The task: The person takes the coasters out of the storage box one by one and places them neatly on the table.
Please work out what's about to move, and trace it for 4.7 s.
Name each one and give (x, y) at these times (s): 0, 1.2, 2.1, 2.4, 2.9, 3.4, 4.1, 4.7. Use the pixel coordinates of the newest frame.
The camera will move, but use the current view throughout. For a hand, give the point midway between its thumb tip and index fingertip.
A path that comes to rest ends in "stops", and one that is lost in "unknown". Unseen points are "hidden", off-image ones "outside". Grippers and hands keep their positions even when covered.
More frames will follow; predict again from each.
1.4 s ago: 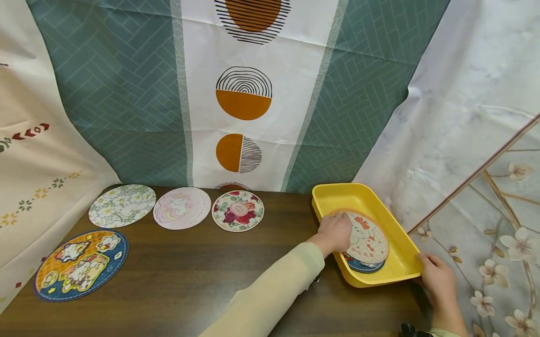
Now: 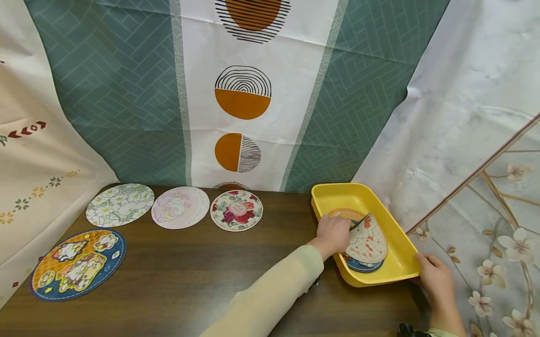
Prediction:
pale pink bunny coaster: (364, 239) (365, 238) (366, 232) (359, 227) (349, 224) (335, 223) (303, 223) (277, 226)
left hand: (346, 234) (351, 228) (350, 216) (341, 215) (328, 214) (310, 214) (278, 215) (251, 218)

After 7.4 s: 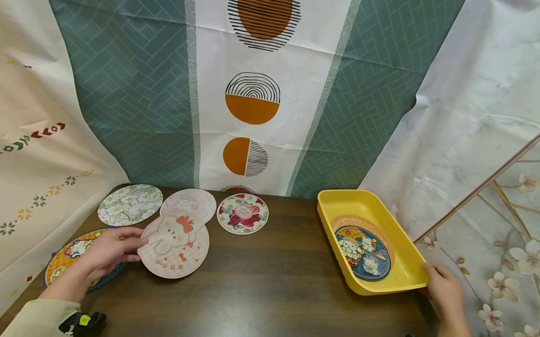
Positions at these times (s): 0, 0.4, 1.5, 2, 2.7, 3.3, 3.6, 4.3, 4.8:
pale pink bunny coaster: (174, 245) (173, 253) (171, 261) stops
left hand: (147, 240) (146, 247) (139, 262) (136, 265) (134, 268) (133, 268) (134, 268) (153, 251) (183, 234)

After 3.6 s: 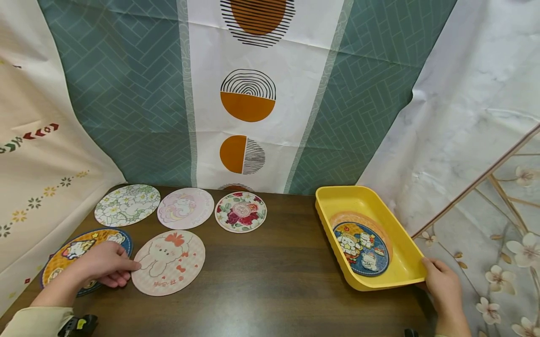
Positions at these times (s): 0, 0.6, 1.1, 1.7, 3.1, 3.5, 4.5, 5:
left hand: (131, 268) (151, 252) (180, 234) (218, 225) (285, 213) (296, 211) (325, 213) (333, 218)

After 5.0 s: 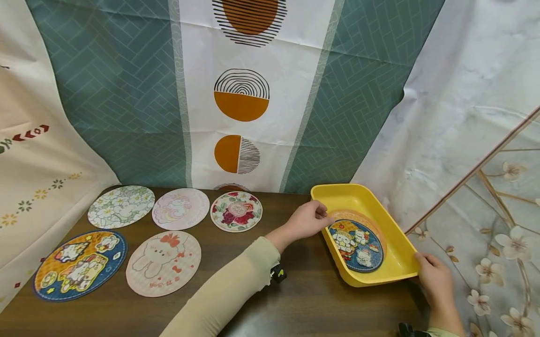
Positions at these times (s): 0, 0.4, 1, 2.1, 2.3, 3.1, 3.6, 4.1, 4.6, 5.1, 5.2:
left hand: (328, 216) (331, 217) (336, 220) (342, 233) (342, 236) (339, 238) (339, 242) (339, 235) (342, 236) stops

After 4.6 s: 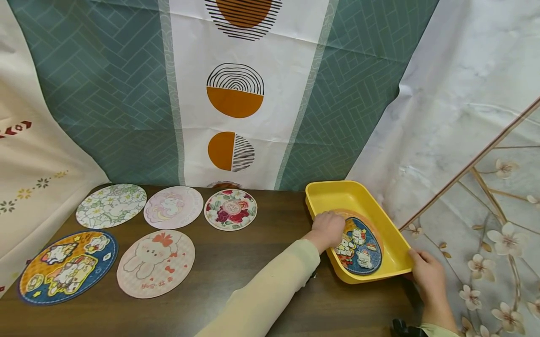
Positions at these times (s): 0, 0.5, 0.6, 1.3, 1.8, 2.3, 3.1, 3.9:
blue and orange cartoon bear coaster: (356, 245) (356, 246) (356, 246) (357, 247) (358, 244) (360, 241) (350, 227) (342, 219)
left hand: (337, 234) (337, 234) (338, 232) (344, 229) (346, 225) (349, 219) (335, 211) (323, 210)

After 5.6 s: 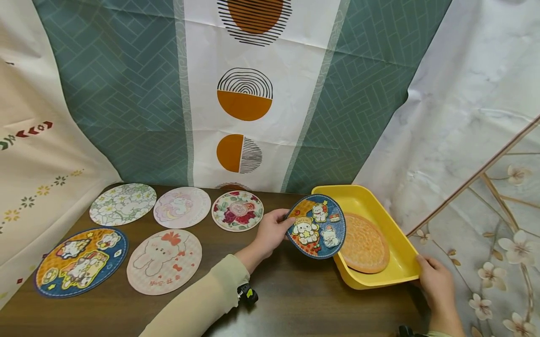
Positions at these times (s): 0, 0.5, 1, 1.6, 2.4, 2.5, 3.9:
blue and orange cartoon bear coaster: (316, 227) (301, 232) (284, 238) (262, 246) (246, 254) (244, 255) (236, 262)
left hand: (294, 217) (280, 221) (264, 225) (243, 231) (228, 239) (226, 240) (214, 250)

